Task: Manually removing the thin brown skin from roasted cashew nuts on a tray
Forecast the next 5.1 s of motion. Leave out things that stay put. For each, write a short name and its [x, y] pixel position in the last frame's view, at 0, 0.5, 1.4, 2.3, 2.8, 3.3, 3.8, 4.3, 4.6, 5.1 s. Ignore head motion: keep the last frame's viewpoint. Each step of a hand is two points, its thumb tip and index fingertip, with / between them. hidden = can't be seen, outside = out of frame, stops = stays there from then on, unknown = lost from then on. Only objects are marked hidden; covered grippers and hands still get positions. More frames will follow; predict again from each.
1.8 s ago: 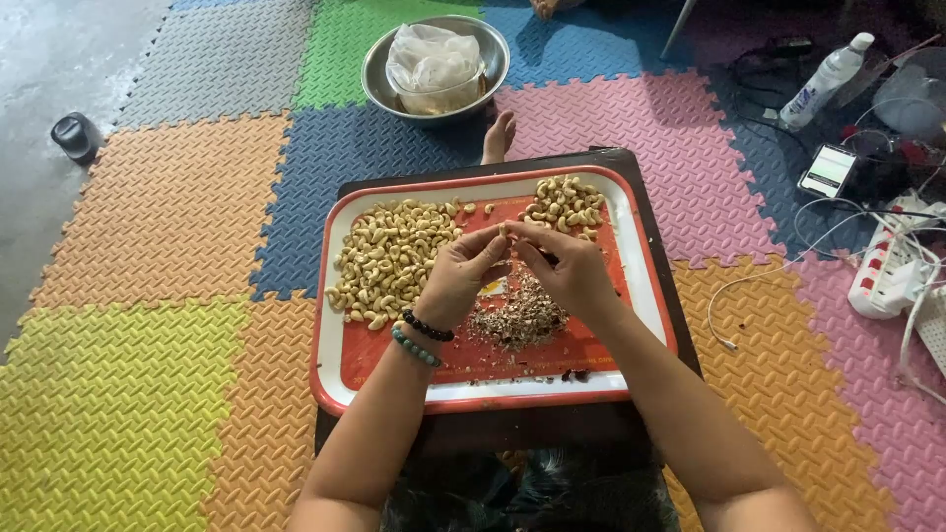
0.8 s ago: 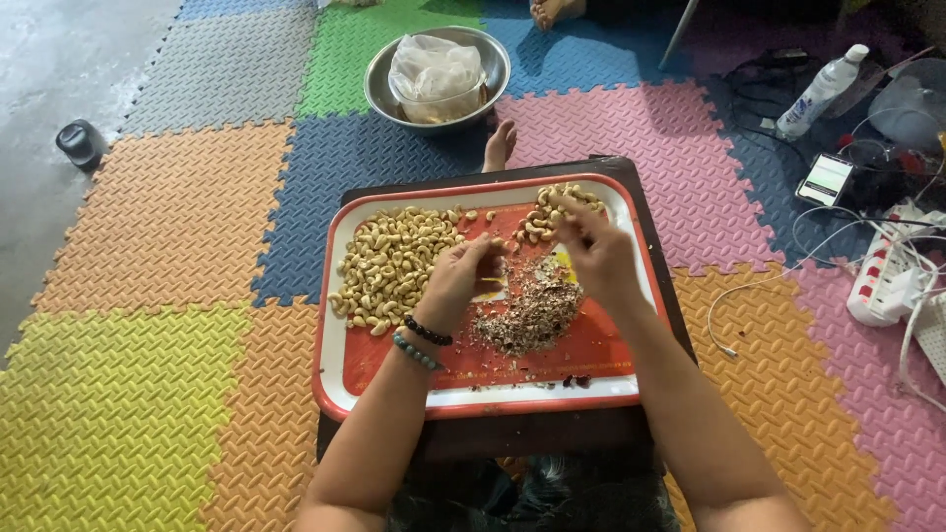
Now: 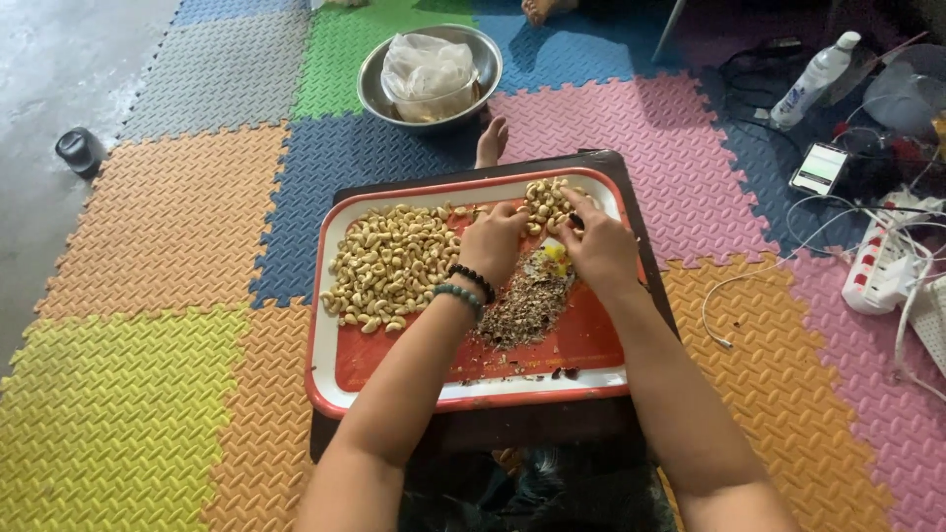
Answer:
small dark-handled peeling knife: [576, 222] [550, 234] [530, 259] stops
cashew nut: [522, 220] [508, 228] [488, 243] stops
left hand: [516, 233]/[525, 222] [502, 232]/[503, 223] [490, 254]/[487, 239] stops
right hand: [560, 227]/[560, 189] [526, 227]/[516, 207] [501, 249]/[490, 234] [501, 253]/[495, 236] [504, 248]/[496, 236] [506, 244]/[499, 226] [504, 247]/[495, 232] stops

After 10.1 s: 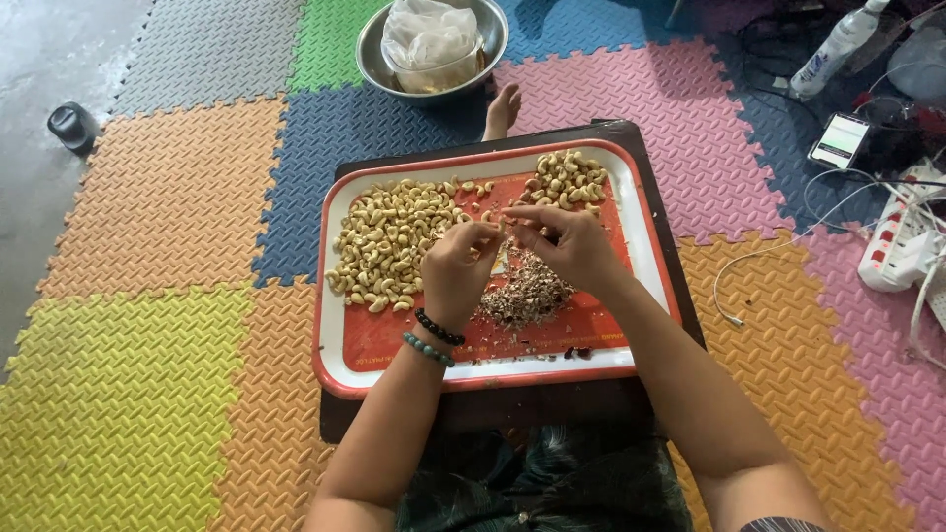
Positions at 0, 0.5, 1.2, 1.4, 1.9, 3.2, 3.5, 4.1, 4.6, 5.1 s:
small dark-handled peeling knife: [548, 233] [605, 199] [550, 222] [551, 227] [545, 237] stops
cashew nut: hidden hidden [514, 225] [503, 222] [497, 219] stops
left hand: [500, 233]/[496, 234] [485, 239]/[488, 234] [518, 245]/[511, 221] [507, 237]/[500, 215] [492, 224]/[493, 218] stops
right hand: [517, 230]/[506, 211] [584, 205]/[586, 164] [518, 224]/[525, 174] [522, 220]/[510, 198] [512, 229]/[499, 210] stops

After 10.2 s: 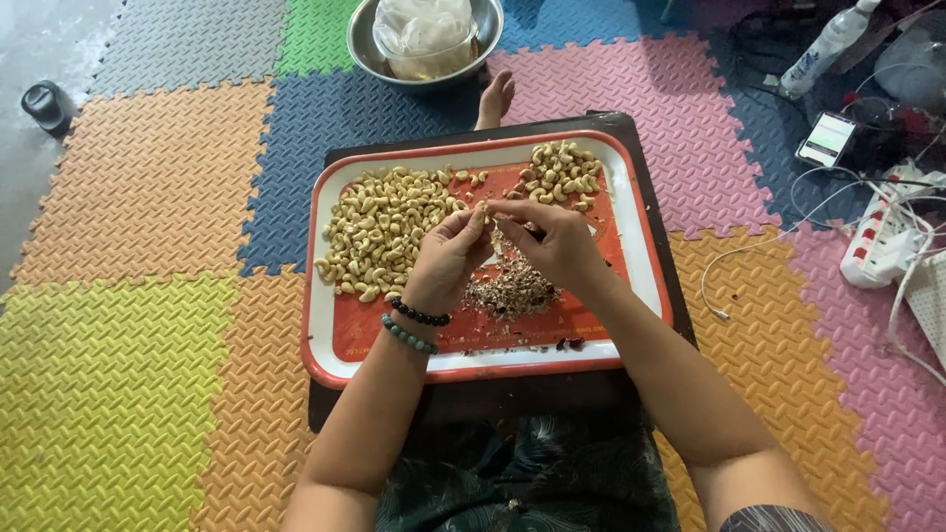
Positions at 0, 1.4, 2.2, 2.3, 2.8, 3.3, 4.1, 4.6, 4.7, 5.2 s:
small dark-handled peeling knife: [534, 231] [532, 233] [538, 228] [538, 231] [535, 231] [537, 226] [537, 228] [604, 185] [582, 192] [538, 212]
left hand: [479, 210]/[486, 215] [482, 214]/[485, 210] [484, 213]/[488, 209] [485, 213]/[489, 208] [479, 210]/[486, 203] [479, 210]/[487, 202] [481, 210]/[485, 209] [473, 218]/[471, 207] [483, 226]/[486, 217] [494, 226]/[496, 206]
right hand: [499, 221]/[492, 202] [502, 219]/[491, 207] [510, 215]/[495, 207] [510, 217]/[496, 210] [501, 221]/[491, 205] [504, 216]/[493, 202] [506, 214]/[495, 205] [576, 193]/[583, 141] [560, 198]/[563, 153] [506, 222]/[504, 172]

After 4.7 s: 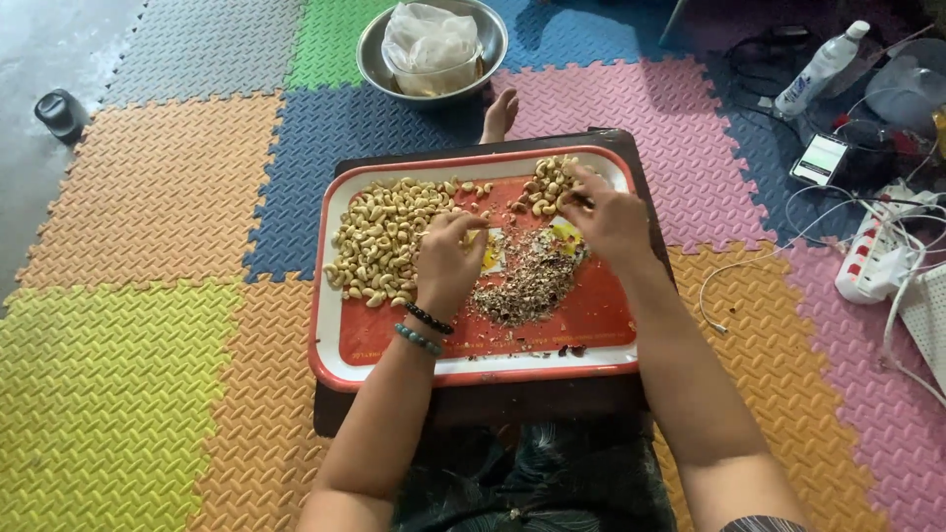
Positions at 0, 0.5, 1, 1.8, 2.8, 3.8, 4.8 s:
small dark-handled peeling knife: [584, 202] [542, 222] [559, 223] [540, 237] [545, 243] [599, 209] [547, 228]
cashew nut: hidden [503, 224] [496, 225] [495, 217] [499, 225] [471, 219] hidden
left hand: [487, 233]/[489, 225] [498, 234]/[501, 214] [491, 227]/[492, 216] [493, 227]/[490, 206] [505, 236]/[496, 215] [480, 232]/[478, 229] [511, 238]/[503, 224]
right hand: [563, 208]/[566, 165] [510, 230]/[509, 181] [532, 208]/[523, 182] [511, 228]/[503, 211] [515, 226]/[504, 217] [583, 224]/[579, 190] [517, 227]/[527, 180]

